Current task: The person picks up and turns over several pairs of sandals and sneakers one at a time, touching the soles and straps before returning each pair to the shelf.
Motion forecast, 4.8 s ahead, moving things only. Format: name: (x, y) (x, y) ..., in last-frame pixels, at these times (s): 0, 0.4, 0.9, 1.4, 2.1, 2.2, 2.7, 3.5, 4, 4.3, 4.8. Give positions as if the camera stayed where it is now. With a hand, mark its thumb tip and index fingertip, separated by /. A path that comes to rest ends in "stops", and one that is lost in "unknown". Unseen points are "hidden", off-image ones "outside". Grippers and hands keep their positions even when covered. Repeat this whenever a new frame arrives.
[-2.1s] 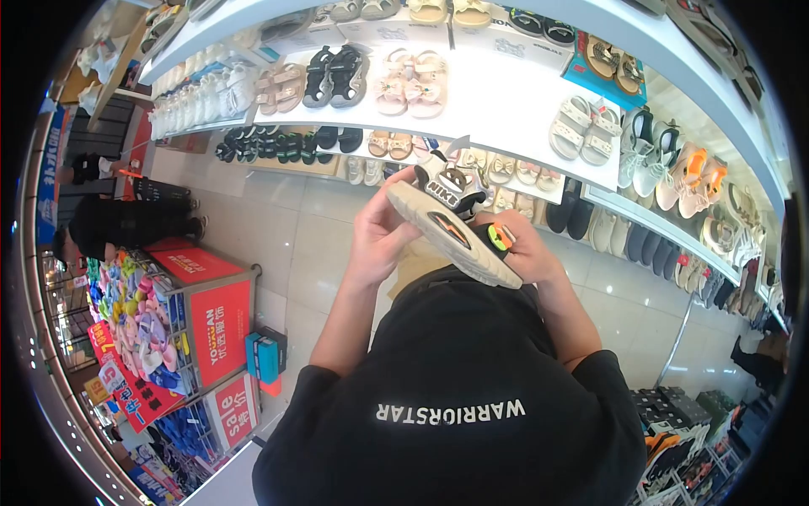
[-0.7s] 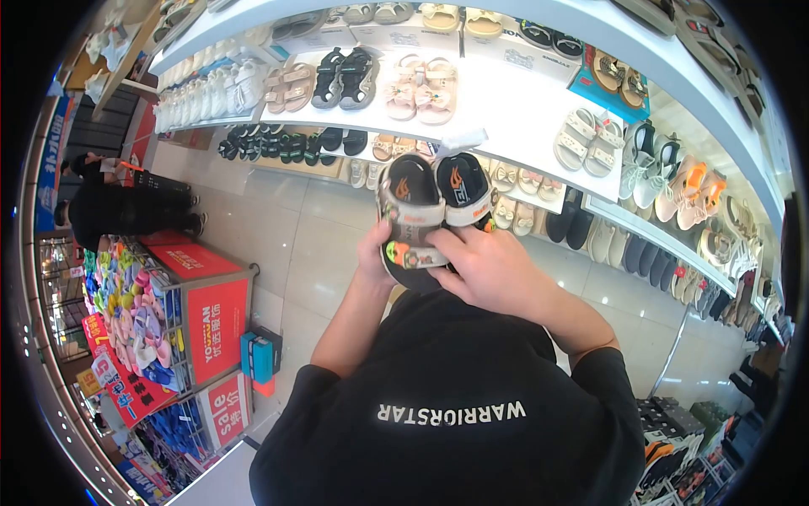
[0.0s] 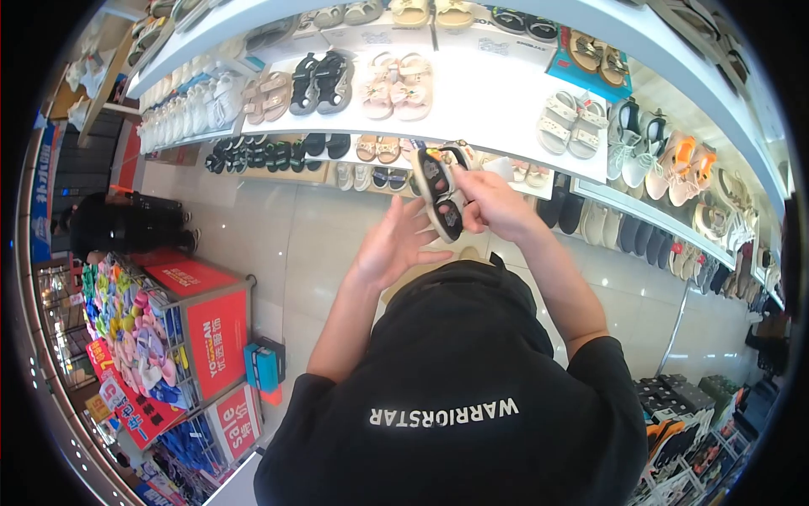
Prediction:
pair of black sandals with beige straps: (442, 187) (473, 160) (487, 92) stops
pair of cream sandals: (571, 124) (571, 124) (571, 124) (574, 121) (579, 146) (582, 157) (600, 249) (545, 292) (560, 287) (575, 255) (603, 252)
left hand: (392, 191)/(441, 199) (409, 198)/(449, 196) (429, 157)/(462, 170) (479, 153)/(490, 164) (575, 221)/(582, 221) (569, 224)/(574, 222) (598, 244)/(587, 217) (520, 280)/(521, 267) (531, 270)/(532, 262) (549, 261)/(553, 239) (583, 287)/(586, 248)
right hand: (461, 161)/(438, 190) (465, 182)/(471, 184) (476, 113)/(484, 105) (564, 137)/(575, 124) (579, 165)/(577, 161) (587, 175)/(580, 173) (623, 230)/(595, 223) (575, 285)/(549, 273) (595, 286)/(570, 274) (581, 287)/(572, 275) (599, 305)/(607, 272)

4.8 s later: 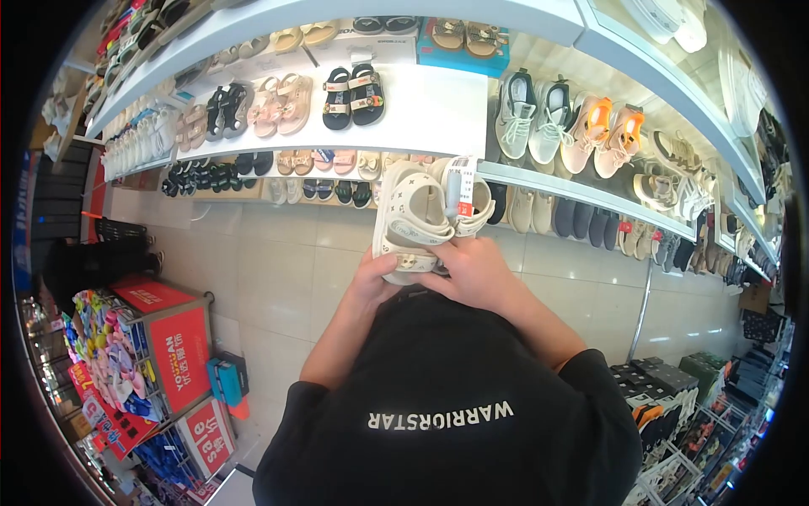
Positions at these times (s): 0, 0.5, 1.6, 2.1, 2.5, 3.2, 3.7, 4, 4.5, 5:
pair of cream sandals: (427, 220) (412, 231) (427, 221) (467, 225) (490, 236) (437, 106) (432, 98) (442, 98) stops
left hand: (389, 257)/(413, 220) (370, 285)/(398, 231) (438, 276)/(404, 203) (473, 273)/(454, 215) (488, 284)/(470, 245) (474, 225)/(462, 196) (477, 199)/(479, 182) (488, 195)/(497, 188) (512, 188)/(504, 197) (612, 221)/(612, 227)
right hand: (420, 276)/(423, 239) (414, 299)/(409, 260) (468, 189)/(427, 214) (509, 207)/(474, 223) (492, 250)/(487, 255) (442, 124)/(441, 127) (437, 117)/(439, 114) (453, 128)/(452, 114) (566, 229)/(560, 233) (637, 142)/(645, 139)

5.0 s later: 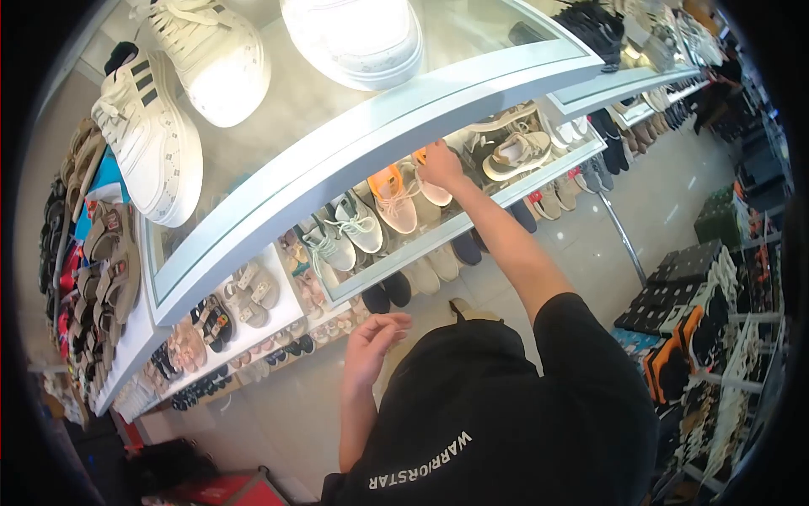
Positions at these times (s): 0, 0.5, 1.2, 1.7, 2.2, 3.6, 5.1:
pink and orange sneaker with tag: (432, 177) (437, 182) (452, 271) (428, 323) (425, 367) (384, 341) (428, 175)
left hand: (387, 323)/(395, 325) (406, 356)/(411, 347) (449, 289)/(429, 262) (358, 342)/(384, 305) (407, 396)/(395, 361) (415, 396)/(406, 346) (449, 305)/(437, 289)
right hand: (422, 163)/(430, 148) (431, 158)/(433, 147) (505, 277)/(497, 264) (482, 331)/(469, 316) (471, 389)/(463, 377) (472, 372)/(469, 315) (426, 184)/(428, 165)

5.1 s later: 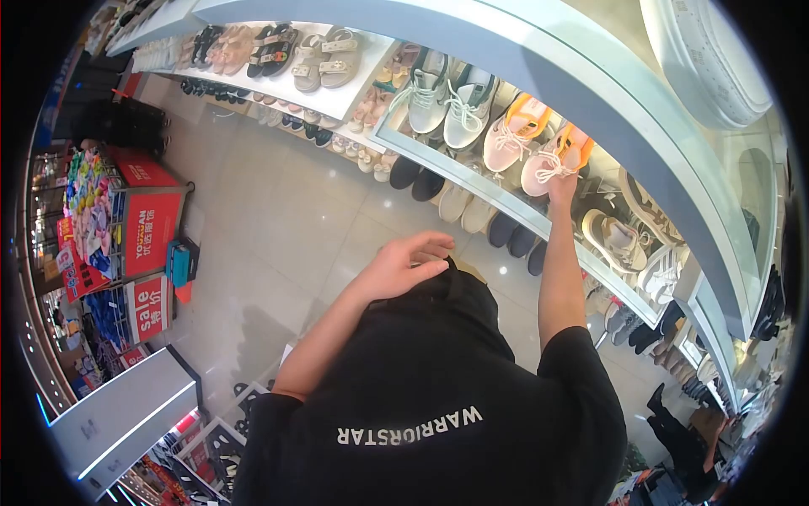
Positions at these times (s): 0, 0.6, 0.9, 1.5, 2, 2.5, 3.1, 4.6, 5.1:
pink and orange sneaker with tag: (556, 161) (540, 166) stops
pink and orange sneaker: (514, 132) (508, 144) (510, 135) (498, 168) (298, 242) (231, 263) (226, 257) (240, 247) (264, 252)
left hand: (442, 266)/(451, 242) (469, 254)/(478, 235) (447, 259)/(457, 238) (405, 271)/(419, 254) (277, 273)/(312, 240) (232, 307)/(241, 255) (226, 302)/(234, 252) (217, 261)/(252, 242) (245, 252)/(276, 246)
right hand: (547, 163)/(565, 155) (535, 130)/(550, 118) (510, 125)/(522, 115) (524, 166)/(532, 160) (320, 283)/(321, 263) (248, 313)/(240, 281) (244, 293)/(239, 275) (259, 289)/(269, 251) (266, 296)/(290, 261)

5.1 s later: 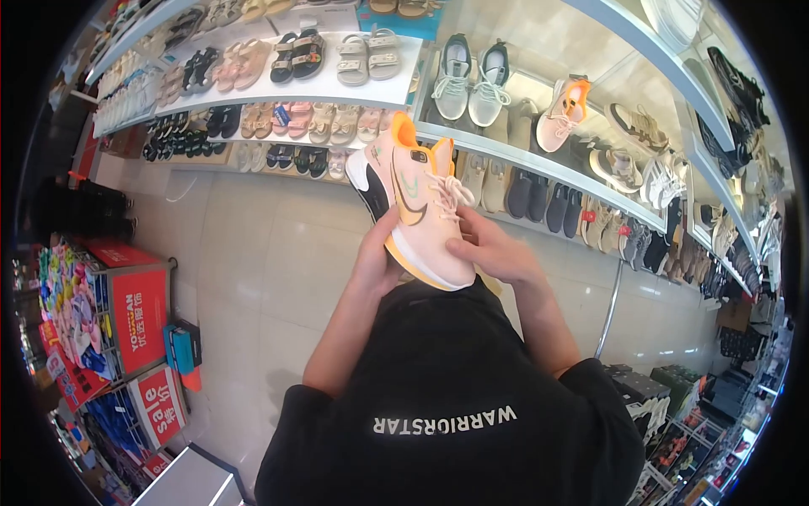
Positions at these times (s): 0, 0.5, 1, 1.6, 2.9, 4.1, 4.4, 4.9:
pink and orange sneaker: (415, 202) (477, 187) (543, 131) (532, 100) stops
pale green sneaker with tag: (489, 83) (489, 83) (489, 83) (489, 83) (490, 84) (355, 122) (321, 123) (297, 136)
left hand: (392, 206)/(417, 200) (461, 213)/(461, 201) (513, 173)/(507, 148) (471, 144)/(470, 135) (418, 133)/(421, 123) (329, 114)/(347, 106) (305, 122)/(324, 103) (283, 107)/(323, 86)
right hand: (448, 237)/(445, 207) (477, 231)/(481, 192) (536, 137)/(541, 134) (516, 95)/(538, 97) (498, 87)/(500, 81) (388, 123)/(380, 106) (348, 121)/(352, 103) (347, 140)/(355, 90)

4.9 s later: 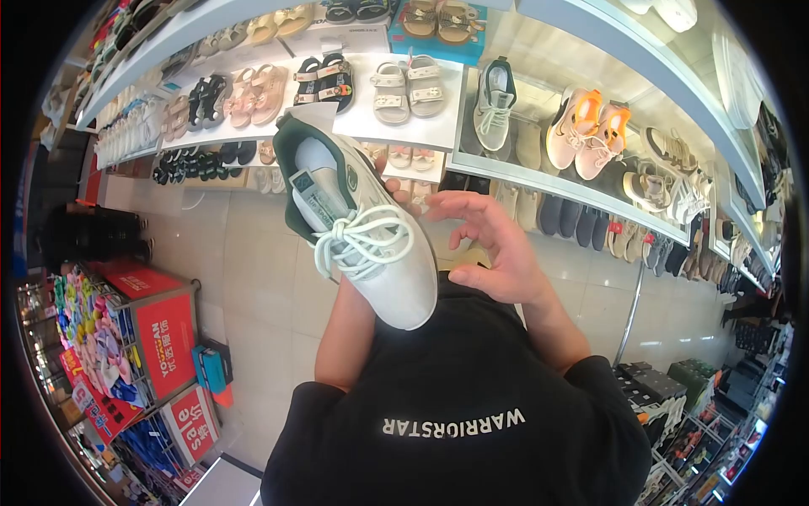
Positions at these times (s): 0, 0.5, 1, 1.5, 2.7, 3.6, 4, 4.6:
pale green sneaker with tag: (358, 221) (376, 216) (373, 224) (429, 259) (482, 219) (538, 110) (537, 113) (543, 108)
left hand: (340, 193)/(382, 159) (331, 221)/(368, 188) (391, 264)/(358, 208) (421, 276)/(390, 245) (433, 224)/(449, 214) (519, 215)/(520, 199) (509, 199)/(510, 185) (497, 218)/(500, 201)
right hand: (449, 276)/(446, 201) (454, 280)/(459, 216) (439, 289)/(444, 212) (451, 244)/(451, 198) (508, 206)/(502, 201) (531, 109)/(542, 107) (532, 112)/(546, 112) (493, 101)/(501, 98)

